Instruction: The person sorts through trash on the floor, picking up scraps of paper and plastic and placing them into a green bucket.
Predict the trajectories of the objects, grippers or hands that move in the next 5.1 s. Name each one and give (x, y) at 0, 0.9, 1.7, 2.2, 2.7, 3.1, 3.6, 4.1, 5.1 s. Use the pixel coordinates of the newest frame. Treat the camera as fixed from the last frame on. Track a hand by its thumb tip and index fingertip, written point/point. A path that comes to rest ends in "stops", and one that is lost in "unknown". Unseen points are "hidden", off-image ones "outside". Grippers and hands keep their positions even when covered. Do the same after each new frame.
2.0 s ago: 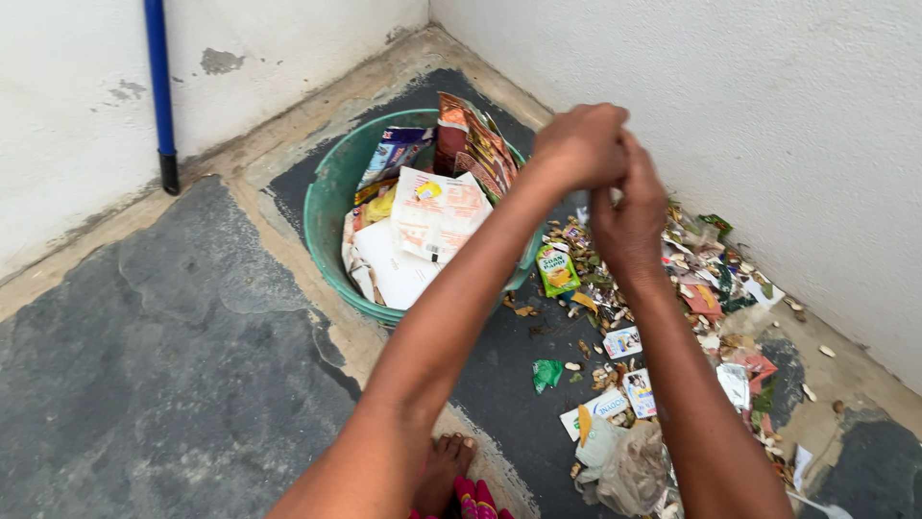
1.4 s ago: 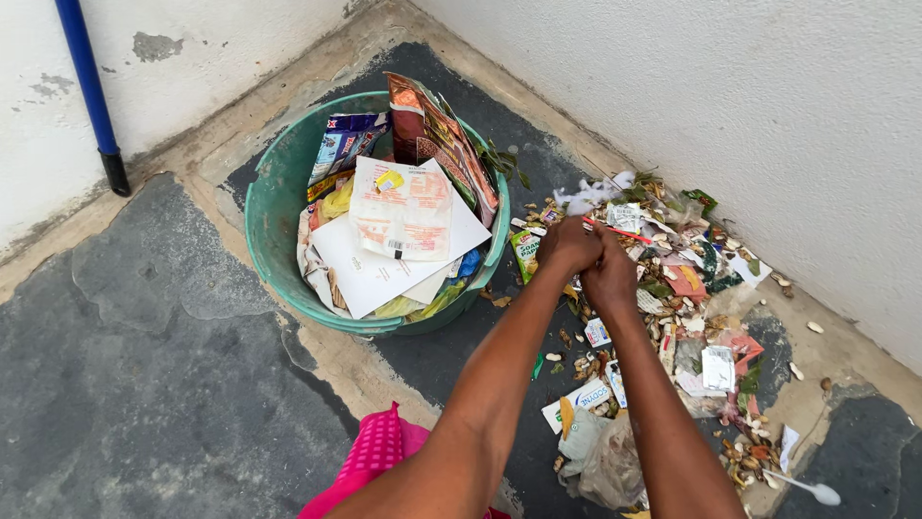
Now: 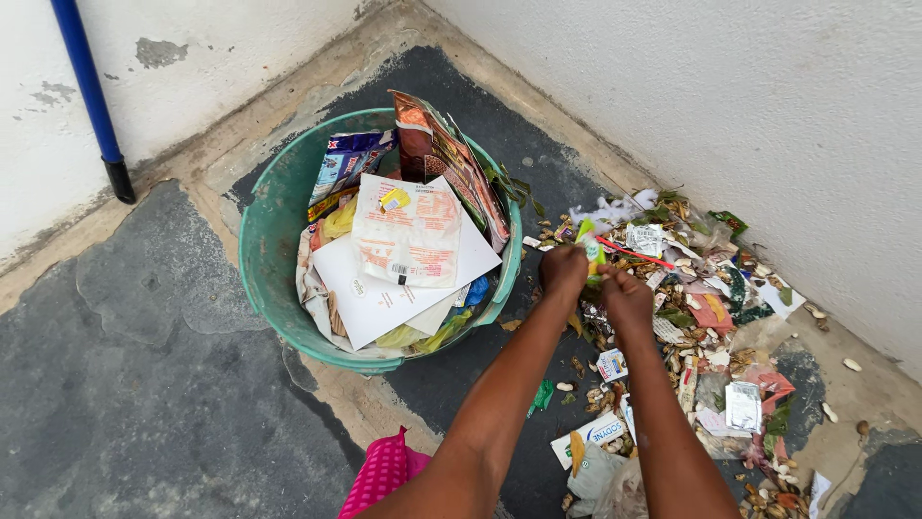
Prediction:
green Soan Papdi packet: (591, 252) (656, 216) (445, 189) (428, 228) (447, 249) (461, 241) (453, 240) stops
dirty translucent plastic bag: (622, 490) (622, 490) (622, 490) (622, 490) (622, 490) (622, 490) (622, 490) (622, 490) outside
pale mint-green rag: (589, 474) (589, 474) (589, 474) (589, 474) (589, 474) (589, 474) (589, 474) (589, 474) (580, 515)
left hand: (579, 249)/(584, 261) (636, 192)/(644, 192) (460, 154)/(467, 148) (428, 212)/(444, 202) (430, 233)/(444, 205) (449, 279)/(462, 230) (442, 257)/(447, 230) (537, 169)/(533, 160) (655, 338)/(663, 326)
right hand: (605, 277)/(598, 268) (660, 228)/(665, 217) (470, 213)/(484, 165) (424, 282)/(411, 237) (434, 315)/(437, 270) (432, 301)/(445, 261) (441, 273)/(453, 261) (512, 214)/(521, 214) (572, 472)/(571, 477)

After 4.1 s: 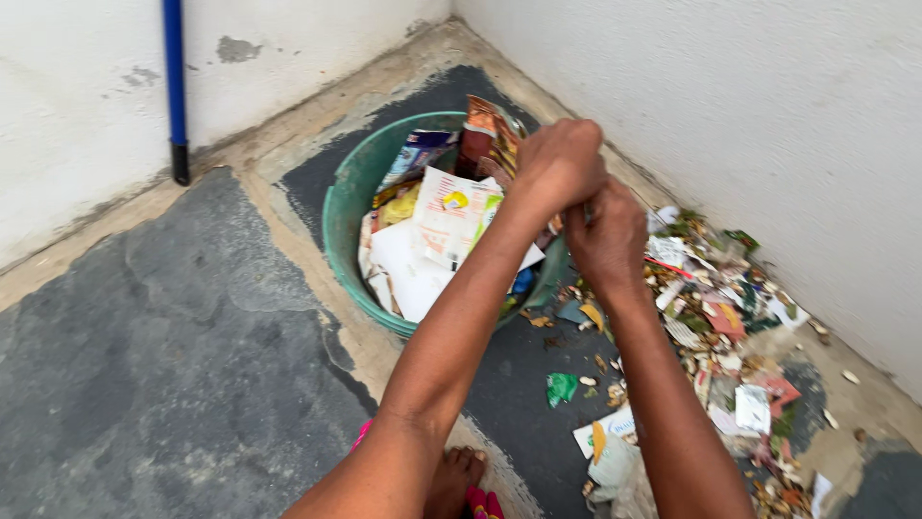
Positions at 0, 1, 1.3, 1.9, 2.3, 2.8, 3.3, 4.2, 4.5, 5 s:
dirty translucent plastic bag: (638, 492) (653, 504) (699, 431) (718, 325) (728, 327) (727, 327) (745, 297) (721, 233) (682, 222) (587, 220)
pale mint-green rag: (612, 466) (627, 475) (691, 388) (727, 325) stops
left hand: (588, 161)/(583, 155) (664, 324)/(670, 316) (659, 332)/(664, 323) (668, 317)/(671, 306) (711, 324)/(720, 286) (716, 323)/(713, 298) (746, 294)/(753, 275) (702, 190)/(702, 191) (675, 177)/(664, 145) (584, 184)/(586, 163)
right hand: (570, 194)/(576, 194) (590, 440)/(587, 448) (633, 427)/(638, 396) (751, 363)/(764, 350) (718, 359)/(748, 354) (735, 356)/(751, 353) (752, 331)/(751, 329) (747, 268)/(758, 248) (726, 247)/(748, 222) (648, 225)/(670, 190)

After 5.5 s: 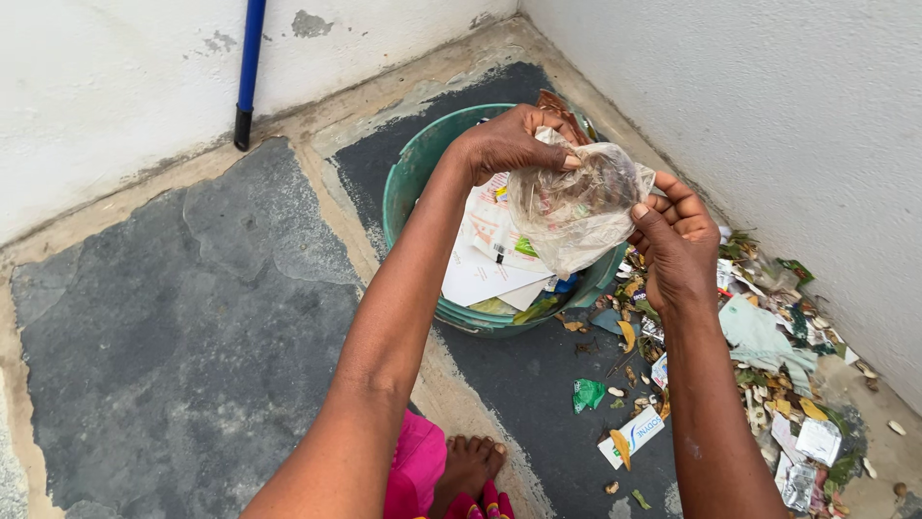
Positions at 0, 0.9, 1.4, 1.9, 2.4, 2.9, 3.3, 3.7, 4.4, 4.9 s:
dirty translucent plastic bag: (576, 202) (511, 235) stops
pale mint-green rag: (762, 340) (762, 340) (762, 340) (762, 340) (759, 316) (753, 313) (760, 311) (788, 269) (805, 227) (820, 239)
left hand: (575, 170)/(579, 154) (500, 197)/(492, 184) (600, 106)/(594, 107) (772, 245)/(747, 234) (745, 291)/(724, 282) (736, 297)/(710, 293) (754, 302)/(734, 308) (780, 263)/(769, 277) (758, 220)/(767, 192) (760, 231)/(786, 203)
right hand: (636, 209)/(654, 178) (560, 238)/(562, 216) (615, 221)/(612, 202) (739, 254)/(743, 246) (775, 336)/(795, 332) (744, 344)/(770, 331) (728, 332)/(733, 321) (775, 301)/(773, 291) (800, 271)/(808, 261) (805, 257)/(804, 237)

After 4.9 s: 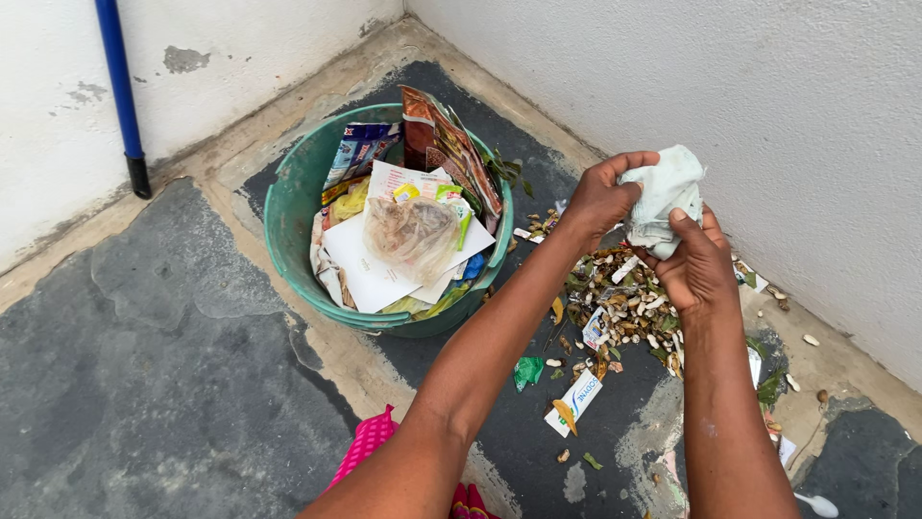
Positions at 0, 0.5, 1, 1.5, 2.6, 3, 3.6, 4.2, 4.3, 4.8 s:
pale mint-green rag: (664, 196) (649, 206) (648, 201) (652, 190) (664, 165) (643, 178) (670, 250) (682, 208) (677, 203) (663, 194)
left hand: (639, 195)/(658, 163) (657, 212)/(627, 156) (642, 190)/(639, 182) (660, 179)/(662, 165) (665, 153)/(670, 137) (648, 171)/(650, 152) (690, 241)/(686, 242) (681, 184)/(689, 161) (676, 179)/(676, 159) (662, 177)/(661, 162)
right hand: (677, 213)/(680, 193) (659, 218)/(671, 201) (693, 215)/(699, 204) (683, 226)/(683, 214) (641, 254)/(637, 238) (639, 246)/(638, 230) (712, 216)/(716, 196) (730, 207)/(698, 193) (740, 204)/(692, 192) (654, 215)/(672, 183)

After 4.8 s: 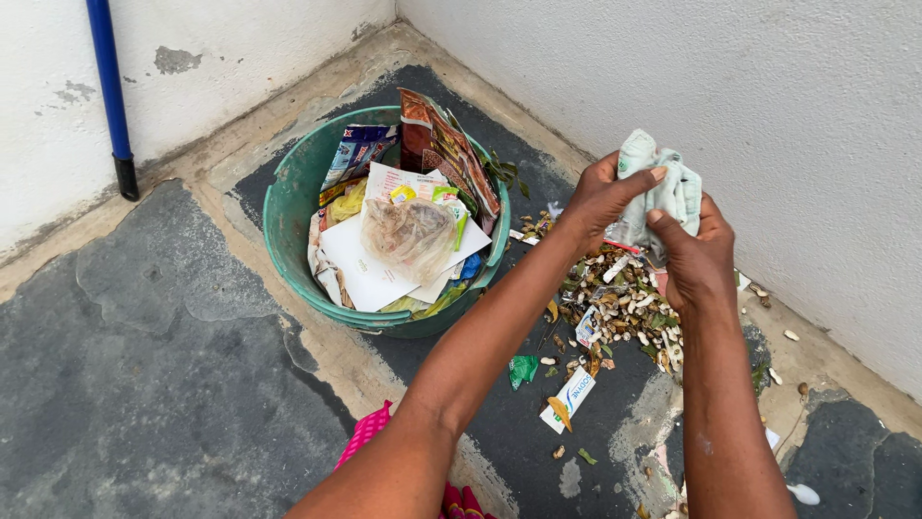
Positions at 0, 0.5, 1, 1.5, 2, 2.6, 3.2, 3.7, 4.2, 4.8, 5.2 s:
pale mint-green rag: (658, 192) (625, 176) (524, 150) (434, 200) (422, 218) stops
red plastic straw: (622, 245) (622, 245) (622, 245) (622, 245) (622, 245) (622, 245) (622, 245) (622, 245) (622, 245) (596, 263) (628, 261)
left hand: (657, 176)/(656, 161) (607, 159)/(609, 141) (509, 129)/(509, 75) (434, 193)/(439, 176) (418, 214)/(415, 178) (463, 194)/(452, 171) (630, 186)/(627, 180) (629, 234)/(617, 217) (601, 260)/(589, 241) (588, 299)/(591, 267) (620, 276)/(620, 249)
right hand: (650, 213)/(667, 181) (632, 195)/(644, 168) (528, 163)/(537, 132) (445, 204)/(462, 168) (420, 266)/(426, 217) (446, 218)/(446, 185) (647, 195)/(639, 179) (657, 252)/(651, 248) (636, 262)/(635, 245) (623, 277)/(616, 263) (643, 282)/(637, 270)

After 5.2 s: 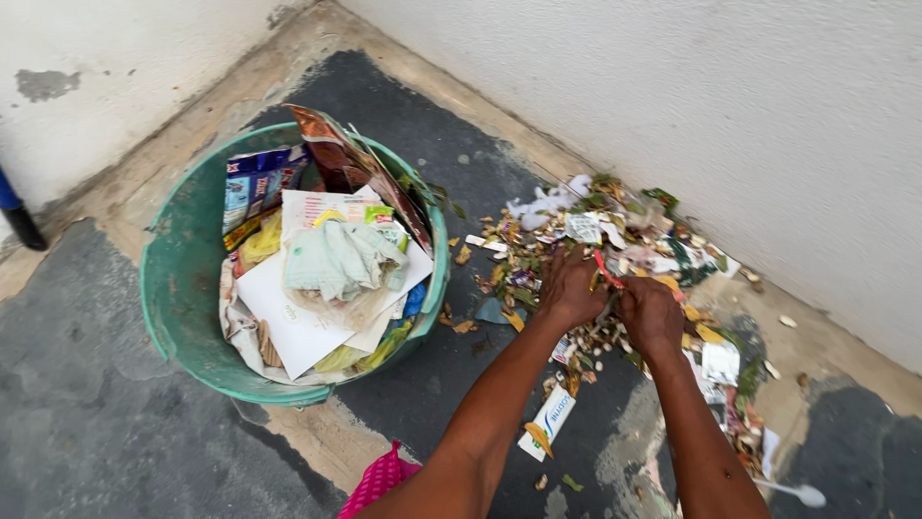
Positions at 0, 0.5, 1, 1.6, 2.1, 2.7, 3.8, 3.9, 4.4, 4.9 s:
red plastic straw: (608, 274) (675, 261) (661, 254) (579, 221) (411, 213) (350, 279) (359, 291) stops
left hand: (601, 289)/(599, 257) (673, 276)/(663, 281) (669, 265)/(662, 270) (575, 208)/(583, 189) (396, 177)/(394, 118) (335, 243)/(338, 214) (494, 169)/(492, 146) (529, 181)/(528, 158) (615, 271)/(611, 259) (607, 301)/(603, 299)
right hand: (628, 295)/(620, 281) (674, 303)/(676, 287) (677, 311)/(675, 296) (595, 281)/(594, 264) (448, 275)/(448, 254) (380, 322)/(368, 313) (490, 313)/(474, 297) (519, 312)/(505, 295) (660, 317)/(648, 303) (673, 338)/(665, 326)

